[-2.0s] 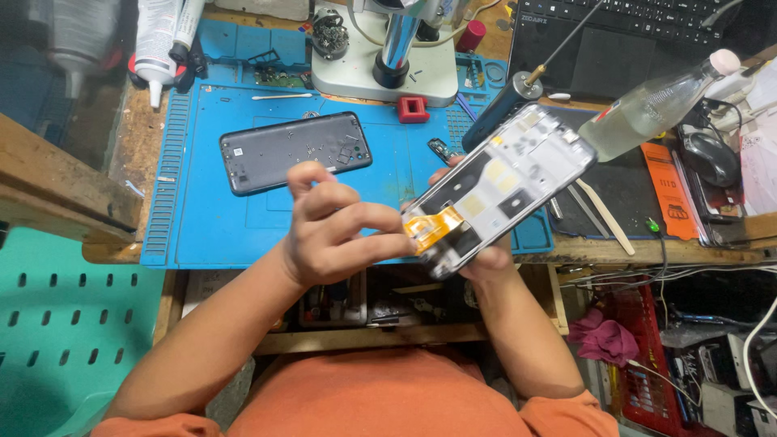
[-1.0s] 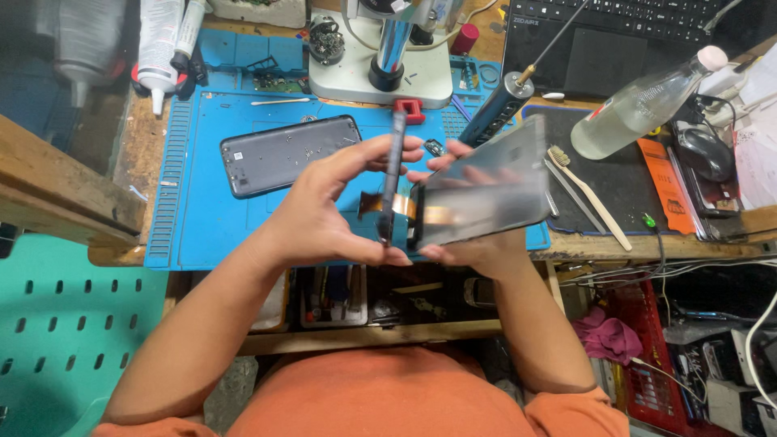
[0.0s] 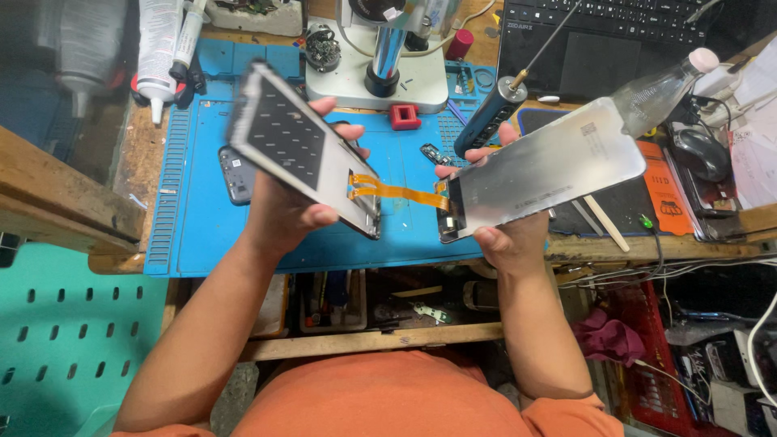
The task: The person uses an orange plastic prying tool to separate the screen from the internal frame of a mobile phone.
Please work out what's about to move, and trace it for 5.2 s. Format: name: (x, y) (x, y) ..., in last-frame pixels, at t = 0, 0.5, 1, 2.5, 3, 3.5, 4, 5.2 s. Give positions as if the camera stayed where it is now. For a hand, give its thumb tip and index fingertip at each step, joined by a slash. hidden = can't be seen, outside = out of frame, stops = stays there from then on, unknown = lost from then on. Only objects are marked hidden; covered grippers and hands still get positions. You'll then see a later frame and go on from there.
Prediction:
phone internal frame with black rim: (306, 151) (279, 157) (289, 160) (291, 166) (287, 171) (291, 172) (290, 176) (295, 179)
phone screen with orange flex cable: (543, 172) (571, 174) (555, 188) (544, 147) (484, 76) (486, 50) (489, 8) hidden
left hand: (333, 220)/(324, 103) (294, 231)/(318, 107) (303, 237)/(326, 112) (289, 237)/(328, 116) (285, 240)/(328, 120) (286, 240)/(330, 122) (289, 242)/(330, 122) (292, 247)/(337, 128)
right hand: (478, 231)/(507, 127) (576, 242)/(521, 133) (566, 265)/(495, 169) (542, 223)/(491, 149) (532, 90)/(460, 80) (503, 67)/(452, 60) (464, 16)/(467, 10) unknown

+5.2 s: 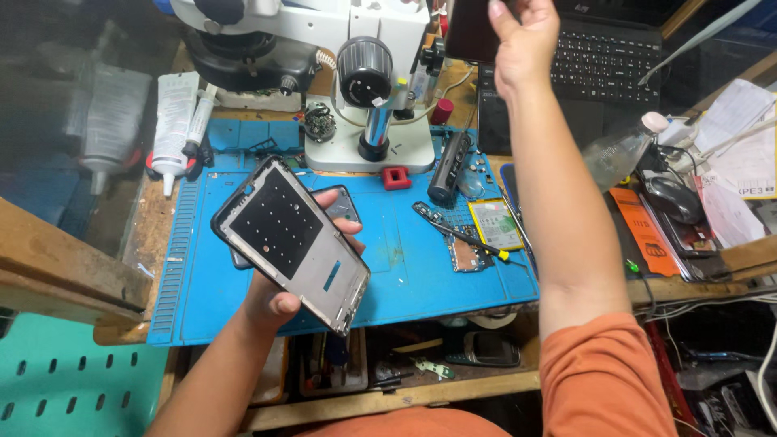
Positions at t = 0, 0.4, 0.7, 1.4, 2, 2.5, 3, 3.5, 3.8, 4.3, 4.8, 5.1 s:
phone internal frame with black rim: (293, 244) (302, 242) (302, 242) (300, 245) (299, 240) (311, 231) (311, 225) (333, 243) (336, 242) (336, 246) stops
left hand: (291, 306)/(329, 196) (293, 304)/(340, 197) (293, 305)/(342, 199) (294, 311)/(343, 201) (295, 301)/(336, 198) (312, 294)/(335, 196) (320, 293)/(338, 193) (346, 312)/(351, 208) (344, 313)/(348, 207) (355, 317)/(353, 213) (335, 314)/(355, 217) (333, 312)/(347, 213)

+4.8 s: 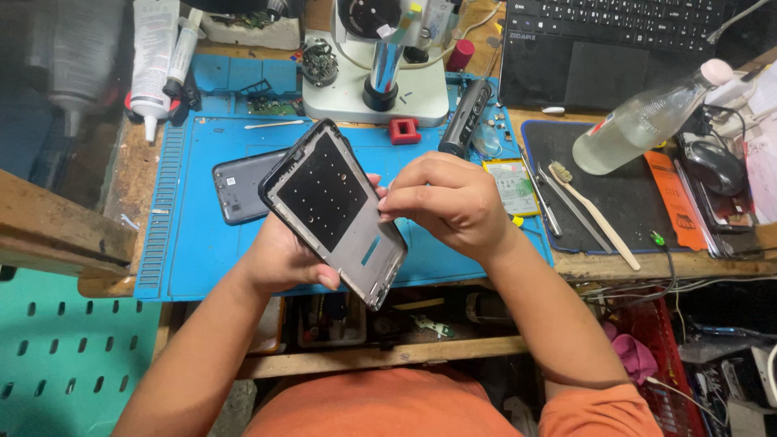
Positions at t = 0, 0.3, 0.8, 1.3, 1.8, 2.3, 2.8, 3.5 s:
phone internal frame with black rim: (334, 212) (331, 212) (301, 192) (337, 206) (332, 207) (343, 216) (325, 204) (316, 199)
left hand: (330, 285)/(358, 175) (328, 282)/(349, 170) (301, 251)/(325, 148) (334, 273)/(355, 166) (336, 281)/(359, 171) (331, 279)/(358, 202) (314, 259)/(350, 169) (315, 249)/(354, 172)
right hand: (393, 214)/(387, 206) (373, 205)/(378, 194) (400, 226)/(405, 219) (384, 217)/(386, 203) (370, 274)/(363, 257) (352, 271)/(351, 268) (359, 287)/(366, 275) (386, 263)/(384, 268)

